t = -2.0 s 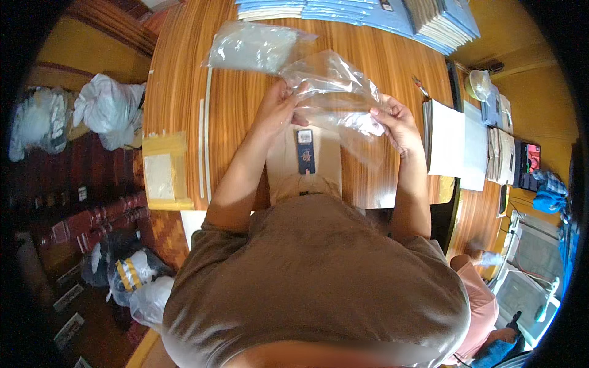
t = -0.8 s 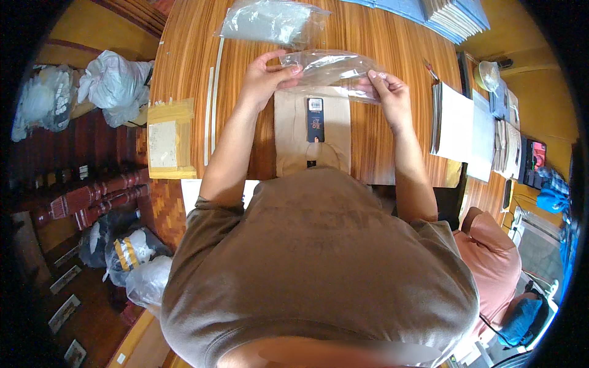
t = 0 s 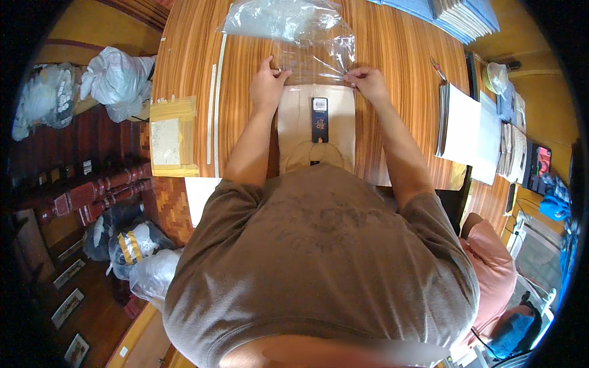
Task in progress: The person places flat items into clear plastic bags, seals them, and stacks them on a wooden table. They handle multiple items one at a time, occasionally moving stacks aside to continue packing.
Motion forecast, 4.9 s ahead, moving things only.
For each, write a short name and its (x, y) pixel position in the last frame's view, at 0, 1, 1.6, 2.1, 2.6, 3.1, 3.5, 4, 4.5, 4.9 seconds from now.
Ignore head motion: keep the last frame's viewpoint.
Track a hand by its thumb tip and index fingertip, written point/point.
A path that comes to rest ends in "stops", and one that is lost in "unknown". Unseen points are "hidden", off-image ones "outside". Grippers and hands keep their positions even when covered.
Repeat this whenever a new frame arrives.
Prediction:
clear plastic bag: (315, 51) (292, 42) (324, 56) (316, 60) (316, 62) (311, 61) (313, 67) (316, 94) (319, 111) (317, 122)
left hand: (289, 74)/(269, 58) (345, 86)/(348, 72) (295, 55)/(290, 49) (293, 74)/(286, 70) (289, 79)/(281, 74) (287, 93)/(281, 87) (293, 102)/(286, 92) (292, 123)/(290, 108) (285, 147)/(286, 145) (303, 166)/(302, 160)
right hand: (345, 78)/(349, 77) (337, 51)/(332, 56) (359, 56)/(348, 59) (346, 79)/(350, 78) (351, 86)/(353, 80) (354, 85)/(353, 86) (359, 92)/(357, 95) (357, 129)/(358, 132) (362, 145)/(361, 138) (357, 168)/(357, 167)

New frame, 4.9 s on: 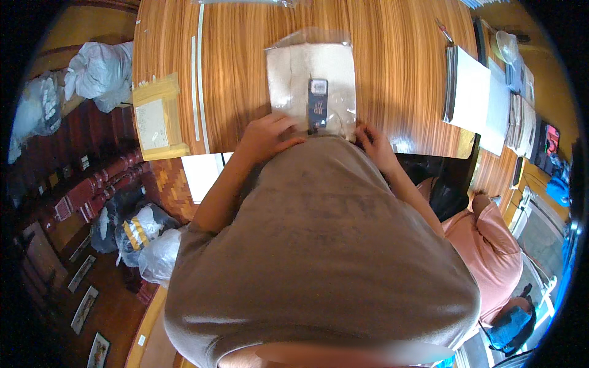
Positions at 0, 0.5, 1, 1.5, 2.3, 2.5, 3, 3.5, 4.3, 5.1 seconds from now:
clear plastic bag: (311, 85) (295, 68) (331, 75) (303, 93) (279, 61) (280, 61) (284, 59) (287, 61) (287, 63) (301, 78)
folded beige shirt with navy tag: (311, 90) (291, 65) (325, 78) (303, 99) (275, 54) (276, 54) (280, 52) (283, 55) (283, 56) (295, 69)
left hand: (298, 134)/(296, 127) (356, 141)/(360, 133) (324, 113)/(325, 95) (232, 75)/(225, 62) (335, 84)/(341, 72) (340, 86)/(350, 71) (340, 98)/(349, 85) (343, 98)/(358, 85) (343, 95)/(359, 84) (298, 146)/(310, 126)
right hand: (358, 132)/(358, 132) (326, 85)/(329, 98) (371, 79)/(361, 94) (330, 67)/(331, 59) (349, 99)/(349, 85) (360, 92)/(361, 84) (357, 117)/(353, 104) (360, 128)/(353, 120) (326, 130)/(321, 122) (369, 132)/(358, 110)

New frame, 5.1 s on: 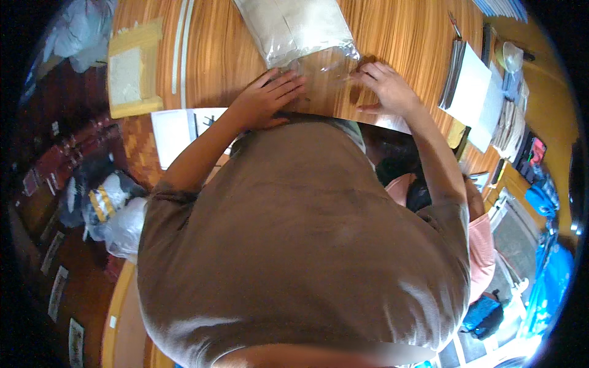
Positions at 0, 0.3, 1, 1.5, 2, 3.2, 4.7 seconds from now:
clear plastic bag: (302, 35) (298, 50) (287, 16) (291, 14) (291, 11) (314, 22) (311, 22)
folded beige shirt with navy tag: (296, 26) (295, 39) (287, 16) (291, 14) (291, 11) (314, 22) (311, 22)
left hand: (287, 107)/(304, 86) (277, 113)/(288, 103) (246, 29)/(260, 37) (248, 28)/(251, 31) (268, 24)/(259, 18) (311, 31)/(317, 8) (306, 51)/(300, 2)
right hand: (366, 103)/(358, 78) (355, 109)/(355, 93) (332, 33)/(333, 27) (342, 21)/(340, 27) (339, 16)/(340, 28) (308, 22)/outside (304, 6)/outside

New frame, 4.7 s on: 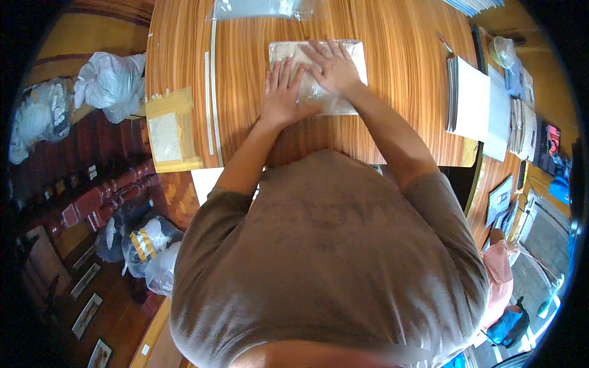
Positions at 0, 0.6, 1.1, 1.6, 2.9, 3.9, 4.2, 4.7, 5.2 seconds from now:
clear plastic bag: (317, 80) (327, 102) (325, 95) (323, 94) (345, 108) outside outside outside outside
folded beige shirt with navy tag: (317, 80) (327, 102) (325, 95) (323, 94) (345, 108) outside outside outside outside
left hand: (317, 108)/(303, 63) (290, 101)/(286, 91) (281, 97)/(282, 100) (323, 89)/(324, 68) (341, 136)/(332, 129) outside outside (254, 29)/(248, 23) (305, 225)/(301, 226)
right hand: (307, 66)/(308, 45) (359, 86)/(363, 84) (365, 130)/(362, 122) (327, 91)/(334, 68) (374, 113)/(372, 103) outside outside (351, 47)/(351, 40) (335, 167)/(332, 162)

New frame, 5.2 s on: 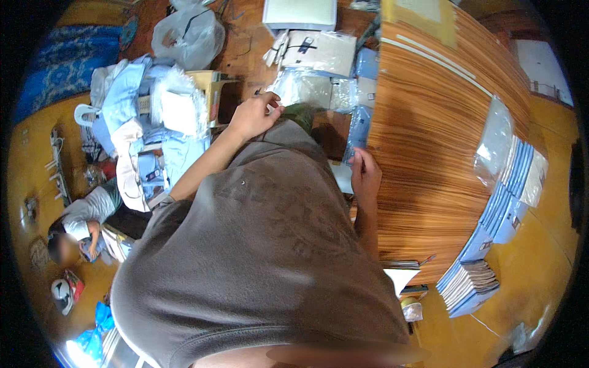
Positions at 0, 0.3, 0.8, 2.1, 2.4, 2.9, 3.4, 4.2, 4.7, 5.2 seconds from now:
tied bundle of beige shirts with navy tag: (276, 49) (276, 49) (274, 50) (301, 49) stops
left hand: (281, 111)/(274, 105) (238, 130)/(237, 134) (263, 61)/(262, 59) (292, 39)/(290, 37) (291, 39)/(291, 38) (290, 45)/(291, 40) (291, 46)/(289, 40) (296, 52)/(292, 40) (283, 37)/(283, 40) (285, 75)/(281, 76)
right hand: (354, 154)/(354, 150) (315, 146)/(323, 152) (279, 67)/(287, 69) (295, 74)/(295, 53) (299, 74)/(294, 55) (290, 57)/(296, 42) (347, 59)/(361, 58) (321, 58)/(333, 47) (296, 108)/(303, 105) (330, 112)/(328, 111)

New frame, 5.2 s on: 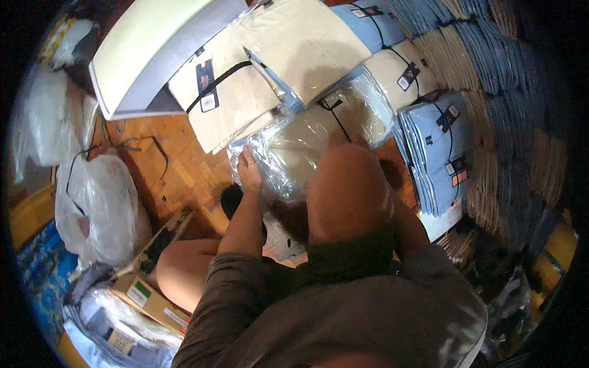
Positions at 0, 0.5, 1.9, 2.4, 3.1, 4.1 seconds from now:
tied bundle of plastic-wrapped beige shirts: (308, 133) (311, 156) hidden hidden hidden hidden
left hand: (243, 152)/(241, 155) (277, 161)/(276, 158) unknown
right hand: (361, 152)/(355, 152) (339, 151)/(335, 147) unknown

